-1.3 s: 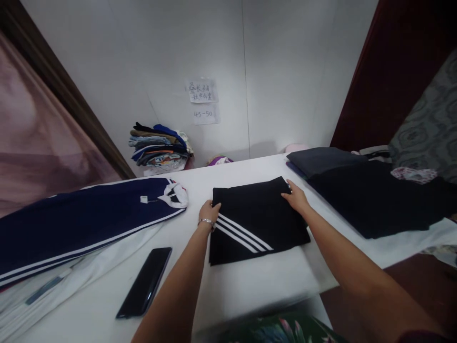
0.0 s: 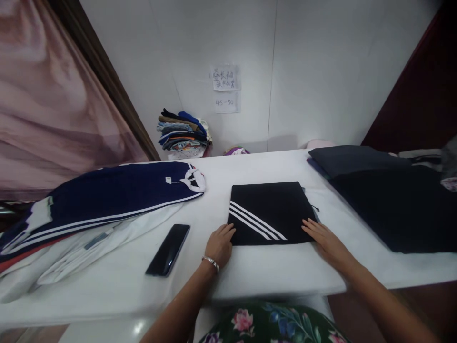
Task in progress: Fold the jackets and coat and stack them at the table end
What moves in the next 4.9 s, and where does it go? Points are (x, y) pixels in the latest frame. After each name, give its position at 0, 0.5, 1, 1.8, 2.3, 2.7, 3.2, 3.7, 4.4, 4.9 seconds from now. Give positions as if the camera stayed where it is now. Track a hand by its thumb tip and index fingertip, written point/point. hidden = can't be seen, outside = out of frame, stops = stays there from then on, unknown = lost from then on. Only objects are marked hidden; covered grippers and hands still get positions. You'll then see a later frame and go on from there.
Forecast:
left hand: (226, 243)/(238, 229) (230, 225)/(233, 218) (236, 186)/(235, 183) (238, 188)/(238, 183) (242, 193)/(239, 189) (231, 208)/(225, 205) (234, 212)/(230, 209) (235, 243)/(235, 224) (226, 243)/(233, 226) (222, 246)/(231, 230)
right hand: (320, 242)/(300, 227) (308, 236)/(296, 220) (295, 182)/(297, 177) (290, 184)/(289, 177) (292, 187)/(292, 183) (314, 209)/(318, 202) (310, 212)/(312, 200) (317, 247)/(312, 229) (315, 240)/(301, 226) (316, 245)/(301, 227)

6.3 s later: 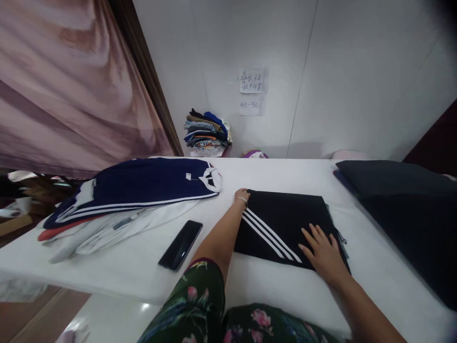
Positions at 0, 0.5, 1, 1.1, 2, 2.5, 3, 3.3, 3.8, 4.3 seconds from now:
black folded garment with three white stripes: (287, 227) (287, 227) (287, 227) (287, 227) (287, 227) (285, 226) (284, 229) (302, 230) (415, 227) outside
right hand: (301, 245)/(302, 230) (301, 245)/(301, 230) (300, 243)/(300, 228) (300, 243)/(300, 227) (324, 209)/(326, 206) (325, 227)/(332, 216) (328, 230)/(336, 213) (352, 226)/(352, 201) outside unknown

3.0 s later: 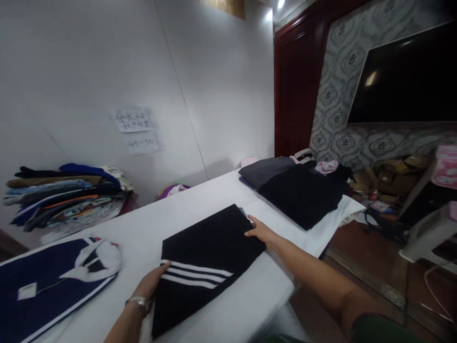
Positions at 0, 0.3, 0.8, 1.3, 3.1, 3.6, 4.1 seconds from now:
black folded garment with three white stripes: (207, 264) (217, 254) (272, 203) (306, 184) (282, 203) stops
right hand: (245, 234)/(248, 214) (253, 221)/(249, 201) (297, 179)/(286, 165) unknown

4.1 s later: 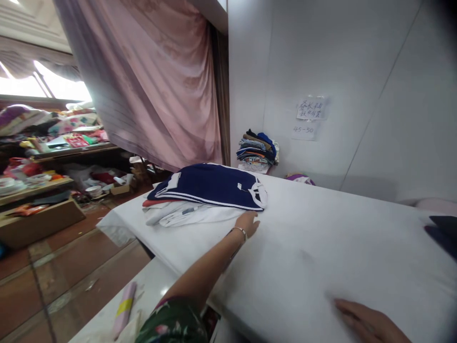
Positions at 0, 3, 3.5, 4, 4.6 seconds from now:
navy zip jacket with white trim: (213, 186) (364, 287) (319, 293) (309, 284) (316, 294)
left hand: (260, 224)/(260, 219) outside (322, 224)/(319, 230) (327, 227)/(336, 229) (272, 192)/(276, 190)

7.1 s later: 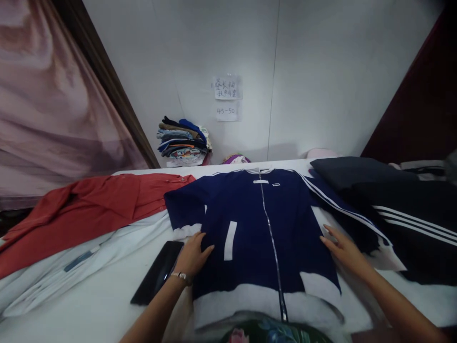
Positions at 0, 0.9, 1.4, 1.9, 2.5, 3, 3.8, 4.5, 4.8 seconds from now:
navy zip jacket with white trim: (266, 233) (271, 231) (272, 238) (269, 238) (269, 234) (270, 229) (271, 223) (268, 219) (270, 220)
left hand: (211, 243)/(206, 233) (208, 265)/(199, 248) (198, 249)/(198, 245) (196, 232)/(190, 231) (174, 202)/(170, 201) unknown
right hand: (322, 237)/(320, 225) (358, 264)/(341, 248) (363, 264)/(363, 245) (333, 258)/(326, 238) (227, 242)/(224, 223) (202, 242)/(205, 225) (256, 177)/(257, 168) (254, 180)/(249, 176) (261, 175)/(258, 173)

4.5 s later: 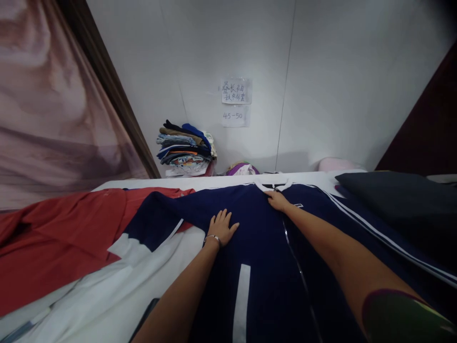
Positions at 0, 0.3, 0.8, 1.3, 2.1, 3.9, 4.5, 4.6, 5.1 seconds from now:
navy zip jacket with white trim: (291, 252) (293, 252) (291, 251) (292, 250) (290, 251) (308, 288) (345, 329) (352, 333) outside
right hand: (270, 198)/(263, 192) (279, 192)/(274, 188) (282, 193)/(278, 188) (282, 196)/(283, 194) (268, 193)/(268, 194) outside outside outside outside

